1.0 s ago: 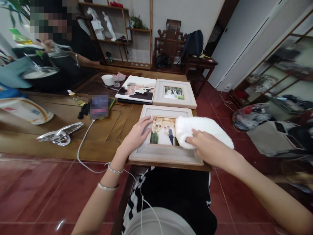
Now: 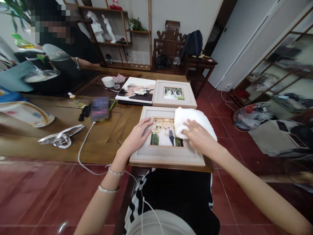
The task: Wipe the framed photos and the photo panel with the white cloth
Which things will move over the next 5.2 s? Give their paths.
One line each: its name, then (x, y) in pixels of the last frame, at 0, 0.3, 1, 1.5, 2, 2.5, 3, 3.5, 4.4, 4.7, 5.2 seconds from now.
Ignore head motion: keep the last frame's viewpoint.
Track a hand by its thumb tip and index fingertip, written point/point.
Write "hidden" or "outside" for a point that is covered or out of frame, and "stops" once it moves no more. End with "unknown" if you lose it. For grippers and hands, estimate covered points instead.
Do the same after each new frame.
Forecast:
white cloth: (194, 124) (200, 148) (190, 110) (197, 134) (196, 141) (190, 111) (200, 147) (185, 153) (194, 151) (164, 149) (178, 121)
right hand: (193, 136)/(183, 133) (202, 164)/(189, 164) (192, 123)/(183, 116) (197, 150)/(185, 145) (195, 160)/(182, 152) (185, 121)/(179, 113) (196, 165)/(184, 159) (161, 165)/(163, 160) (185, 167)/(175, 162) (148, 167)/(147, 163) (183, 126)/(175, 117)

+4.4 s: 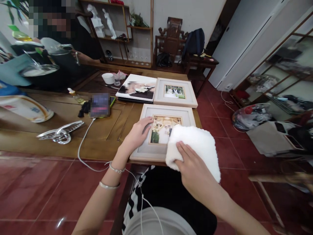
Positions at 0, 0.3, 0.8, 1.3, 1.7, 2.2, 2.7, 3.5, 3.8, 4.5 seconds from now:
white cloth: (194, 149) (164, 147) (179, 119) (163, 108) (196, 110) (197, 156) (184, 111) (184, 126) (179, 120) (176, 127)
right hand: (185, 165)/(175, 160) (148, 165)/(148, 160) (184, 124)/(176, 115) (164, 118)/(155, 117) (200, 120)/(190, 120) (195, 176)/(178, 172) (181, 123)/(171, 116) (178, 140)/(168, 134) (174, 131)/(163, 125) (174, 141)/(161, 136)

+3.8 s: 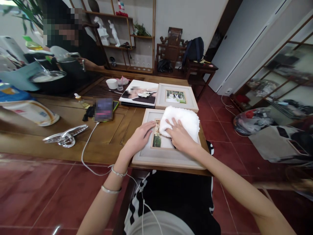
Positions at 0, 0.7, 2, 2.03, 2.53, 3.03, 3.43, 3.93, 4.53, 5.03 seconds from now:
white cloth: (180, 124) (177, 132) (179, 108) (178, 107) (166, 128) (177, 110) (188, 92) (167, 113) (212, 111) (193, 118)
left hand: (153, 130)/(158, 125) (152, 130)/(158, 125) (152, 130)/(156, 122) (152, 129)/(155, 121) (152, 127)/(153, 114) (156, 132)/(159, 122) (156, 133)/(159, 125) (156, 133)/(159, 126) (156, 133)/(159, 125) (155, 132)/(158, 123)
right hand: (175, 136)/(165, 129) (176, 145)/(163, 141) (174, 120)/(165, 114) (172, 119)/(164, 114) (154, 140)/(149, 136) unknown

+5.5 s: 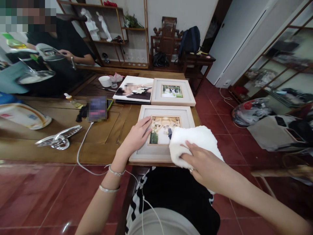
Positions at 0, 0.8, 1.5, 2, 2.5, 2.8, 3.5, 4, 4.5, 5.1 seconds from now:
white cloth: (195, 148) (186, 123) (186, 119) (186, 127) (182, 143) (185, 117) (188, 148) (183, 113) (175, 131) (177, 139)
right hand: (195, 165)/(180, 159) (185, 137)/(174, 133) (184, 132)/(174, 125) (183, 142)/(172, 139) (183, 161)/(168, 155) (179, 128)/(170, 119) (191, 168)/(173, 166) (175, 124)/(167, 116) (175, 146)/(161, 144) (174, 156)/(161, 149)

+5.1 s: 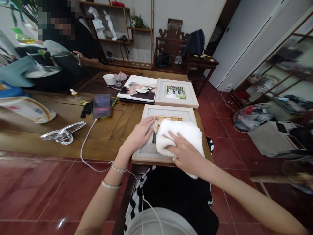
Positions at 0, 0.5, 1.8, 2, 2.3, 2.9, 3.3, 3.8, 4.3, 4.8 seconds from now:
white cloth: (179, 140) (178, 107) (173, 111) (173, 126) (176, 155) (168, 113) (165, 137) (168, 110) (171, 82) (181, 110)
left hand: (153, 128)/(157, 119) (154, 128)/(157, 119) (150, 126)/(157, 119) (149, 126)/(155, 117) (149, 126)/(155, 117) (150, 122)/(152, 111) (147, 123)/(151, 111) (155, 128)/(157, 120) stops
right hand: (176, 156)/(163, 149) (173, 120)/(163, 114) (169, 125)/(159, 121) (169, 141)/(158, 139) (179, 172)/(162, 176) (163, 123)/(154, 120) (156, 155)/(150, 154) unknown

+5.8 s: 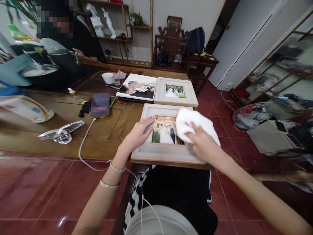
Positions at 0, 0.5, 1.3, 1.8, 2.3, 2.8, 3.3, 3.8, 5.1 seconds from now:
white cloth: (197, 127) (193, 124) (184, 110) (186, 151) (183, 110) (173, 144) (177, 121) (166, 118) (211, 132)
left hand: (155, 127)/(158, 120) (154, 127)/(157, 120) (154, 126)/(157, 120) (153, 126)/(157, 119) (153, 125)/(156, 119) (151, 125)/(156, 119) (152, 125)/(157, 119) (150, 122)/(150, 107) (154, 127)/(158, 120)
right hand: (199, 143)/(184, 135) (190, 137)/(178, 133) (181, 122)/(170, 115) (191, 171)/(169, 168) (178, 123)/(168, 116) (177, 158)/(159, 158) (177, 134)/(161, 127) (157, 135)/(147, 127) (222, 143)/(216, 148)

